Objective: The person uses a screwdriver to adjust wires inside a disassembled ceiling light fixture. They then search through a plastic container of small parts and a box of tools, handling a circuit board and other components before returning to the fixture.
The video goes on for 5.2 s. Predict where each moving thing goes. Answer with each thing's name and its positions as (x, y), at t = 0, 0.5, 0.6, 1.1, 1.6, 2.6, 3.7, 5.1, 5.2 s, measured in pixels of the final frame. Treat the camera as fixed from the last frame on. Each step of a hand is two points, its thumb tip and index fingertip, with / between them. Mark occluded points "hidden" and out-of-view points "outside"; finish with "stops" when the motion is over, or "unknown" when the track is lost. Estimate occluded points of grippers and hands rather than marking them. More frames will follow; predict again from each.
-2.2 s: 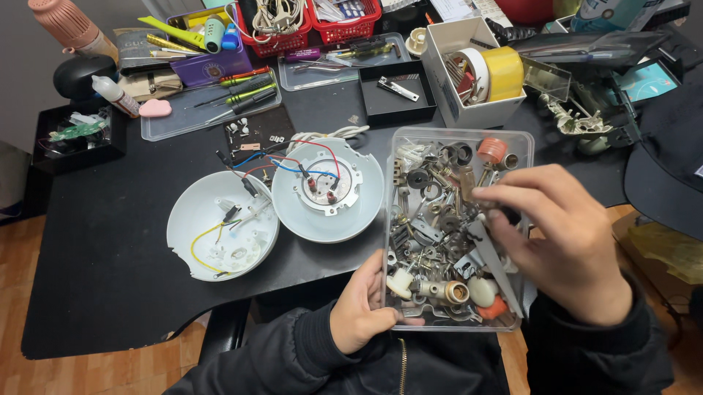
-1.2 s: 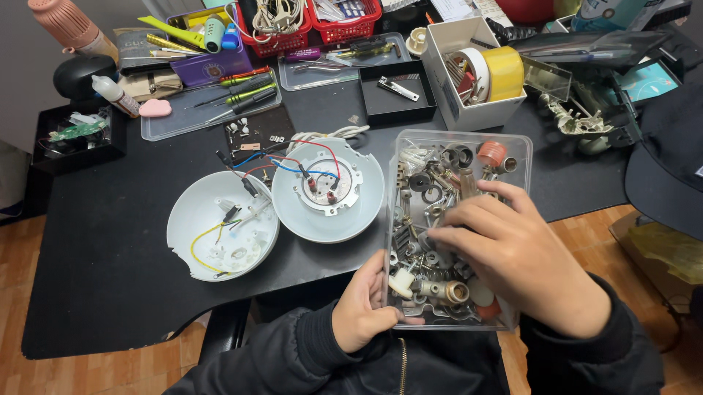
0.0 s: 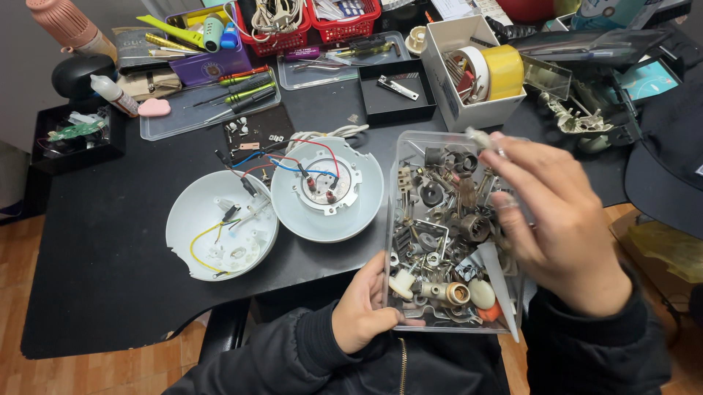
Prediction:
left hand: (406, 318)/(415, 262) (408, 318)/(417, 260) (408, 318)/(416, 263) (410, 320)/(418, 272) (409, 320)/(419, 262) (407, 320)/(418, 261) (404, 317)/(409, 278) (394, 315)/(409, 257) (395, 314)/(410, 258)
right hand: (496, 191)/(485, 153) (456, 261)/(452, 243) (446, 281)/(437, 255) (440, 242)/(431, 208) (442, 265)/(436, 200) (436, 270)/(450, 268) (406, 317)/(404, 277) (504, 273)/(496, 218) (506, 279)/(495, 224)

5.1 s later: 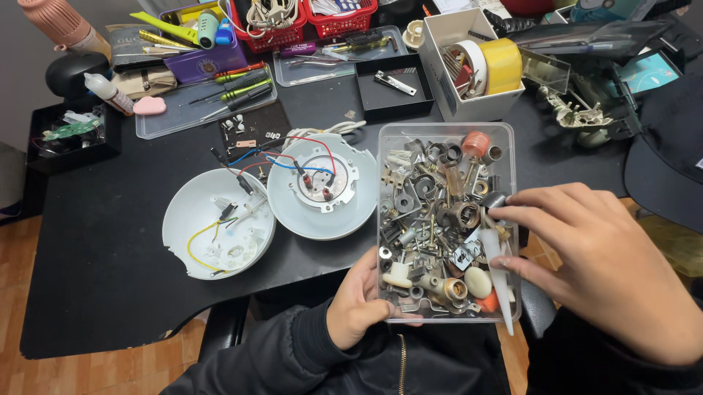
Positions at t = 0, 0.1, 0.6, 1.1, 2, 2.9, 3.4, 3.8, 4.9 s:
white tapered plastic nozzle: (498, 274) (499, 275) (439, 272) (417, 231) stops
left hand: (393, 312)/(408, 254) (394, 311)/(409, 254) (404, 320)/(415, 262) (397, 317)/(413, 266) stops
right hand: (503, 268)/(495, 214) (505, 275)/(494, 220) (464, 260)/(464, 244) (493, 229)/(496, 212) (491, 275)/(468, 245) (503, 264)/(492, 206) (479, 276)/(471, 196) (429, 309)/(407, 242) (431, 302)/(430, 219)

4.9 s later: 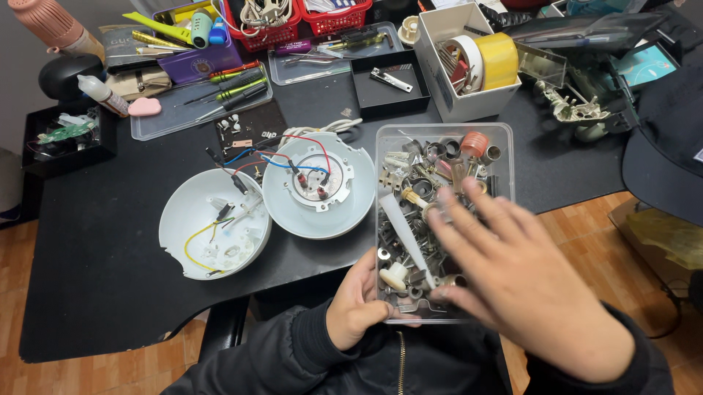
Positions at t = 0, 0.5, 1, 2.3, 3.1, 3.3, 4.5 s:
clear plastic container of small metal parts: (445, 223) (448, 224) (449, 226) (442, 219) (443, 220) (442, 220) (538, 218)
white tapered plastic nozzle: (404, 236) (404, 236) (420, 222) (478, 184) stops
left hand: (393, 310)/(405, 253) (392, 312)/(406, 249) (396, 312)/(411, 251) (396, 310)/(406, 244) (387, 311)/(400, 243) (389, 311)/(403, 250) (489, 288)/(489, 257)
right hand: (430, 299)/(428, 216) (471, 262)/(475, 194) (453, 245)/(432, 237) (460, 273)/(454, 259) (470, 275)/(461, 262) (437, 330)/(451, 306) (533, 314)/(544, 300)

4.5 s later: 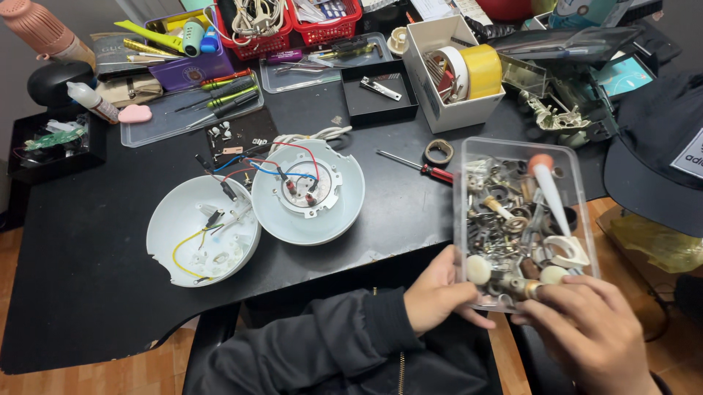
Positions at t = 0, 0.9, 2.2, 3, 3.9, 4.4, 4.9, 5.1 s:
clear plastic container of small metal parts: (524, 224) (523, 194) (556, 168) (556, 170) (530, 120) (527, 109) (505, 75) (505, 75)
white cardboard box holding tape rolls and tools: (453, 75) (453, 75) (453, 75) (444, 74) (437, 80) stops
left hand: (478, 294)/(478, 263) (505, 292)/(497, 270) (444, 266)/(448, 220) (461, 133)/(463, 105) (464, 239)/(473, 207) (324, 303)/(331, 261) (171, 145)/(184, 134) (192, 156)/(206, 149)
right hand: (520, 319)/(530, 305) (540, 254)/(542, 260) (591, 224)/(584, 229) (590, 224)/(583, 229) (543, 156)/(546, 159) (545, 156)/(550, 137) (487, 74)/(497, 41) (460, 73)/(462, 38)

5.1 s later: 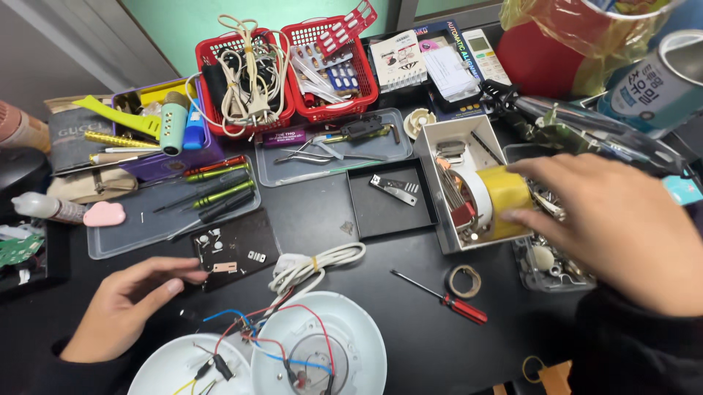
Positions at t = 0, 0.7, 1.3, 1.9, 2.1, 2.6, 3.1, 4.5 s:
left hand: (180, 283)/(197, 265) (145, 272)/(153, 259) (142, 271)/(148, 261) (139, 270)/(143, 261) (137, 272)/(142, 263) (138, 272)/(143, 263) (148, 272)/(157, 264) (177, 268)/(185, 260)
right hand: (512, 220)/(516, 171) (476, 206)/(497, 181) (477, 209)/(496, 189) (594, 217)/(512, 177) (524, 236)/(497, 169) (504, 244)/(460, 191) (519, 253)/(484, 206) (538, 239)/(490, 202)

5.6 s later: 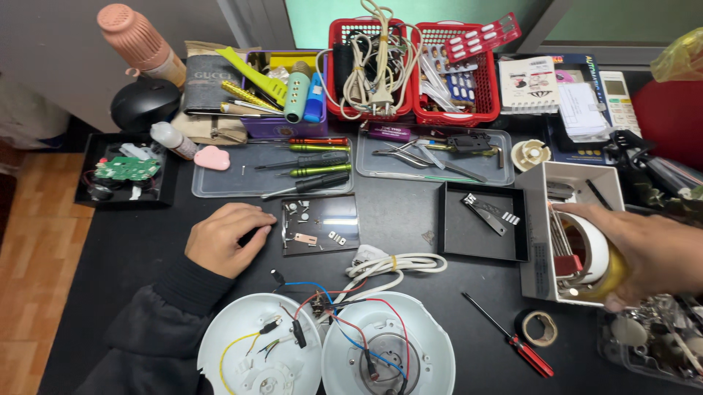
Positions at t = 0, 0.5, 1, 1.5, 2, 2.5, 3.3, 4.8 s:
white cardboard box holding tape rolls and tools: (571, 233) (573, 231) (579, 235) (585, 237) (583, 217) stops
small black box of electronic parts: (126, 171) (126, 171) (132, 169) (101, 165) (233, 158) (368, 185) (386, 196) (394, 206)
green circuit board: (126, 168) (126, 168) (126, 168) (103, 164) (234, 163) (367, 185) (390, 191) (387, 165)
left hand: (265, 225)/(274, 220) (264, 224)/(272, 219) (176, 193)/(114, 164) (145, 188)/(69, 155) (277, 220)/(199, 148) (367, 246)/(359, 152) (377, 248)/(382, 148) (358, 202)/(345, 127)
right hand: (624, 312)/(555, 204) (603, 306)/(560, 201) (601, 309)/(556, 196) (599, 305)/(561, 198) (606, 307)/(579, 196) (487, 273)/(458, 217) (392, 222)/(395, 191) (407, 190)/(418, 158)

